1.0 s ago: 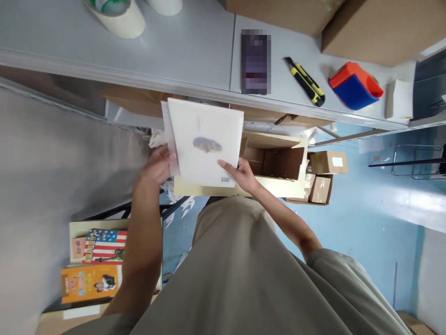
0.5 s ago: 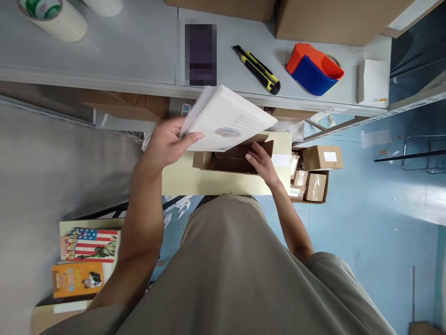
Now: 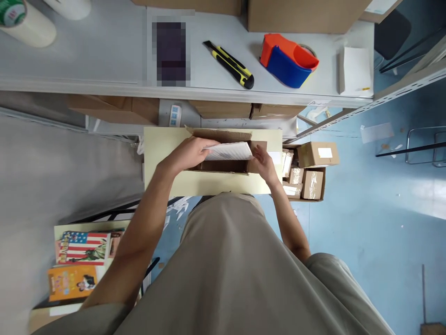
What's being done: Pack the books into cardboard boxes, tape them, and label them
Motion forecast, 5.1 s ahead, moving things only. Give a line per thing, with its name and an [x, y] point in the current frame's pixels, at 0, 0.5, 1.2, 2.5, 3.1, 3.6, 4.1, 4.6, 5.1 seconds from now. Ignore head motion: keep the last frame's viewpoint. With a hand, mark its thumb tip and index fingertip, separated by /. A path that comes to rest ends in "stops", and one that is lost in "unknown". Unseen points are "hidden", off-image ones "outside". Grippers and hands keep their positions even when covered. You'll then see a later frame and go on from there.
thin stack of white books: [227, 152] [228, 163] [206, 154] [206, 154] [206, 154] hidden hidden hidden hidden
small cardboard box with white label: [225, 154] [224, 153] [216, 154] [216, 152] [217, 152] [217, 156] [214, 162] stops
left hand: [212, 153]/[221, 146] [212, 161]/[223, 157] [206, 170]/[210, 154] [206, 170]/[198, 149] [200, 151]/[192, 125] [196, 159]/[196, 151] [190, 162]/[191, 158] [190, 161]/[191, 157] [216, 136]/[222, 131]
right hand: [249, 156]/[253, 143] [246, 157]/[248, 147] [262, 158]/[263, 153] [230, 164]/[234, 159] [238, 157]/[252, 141] [238, 160]/[242, 153] [237, 162]/[240, 160] [240, 161]/[239, 160] [258, 142]/[257, 130]

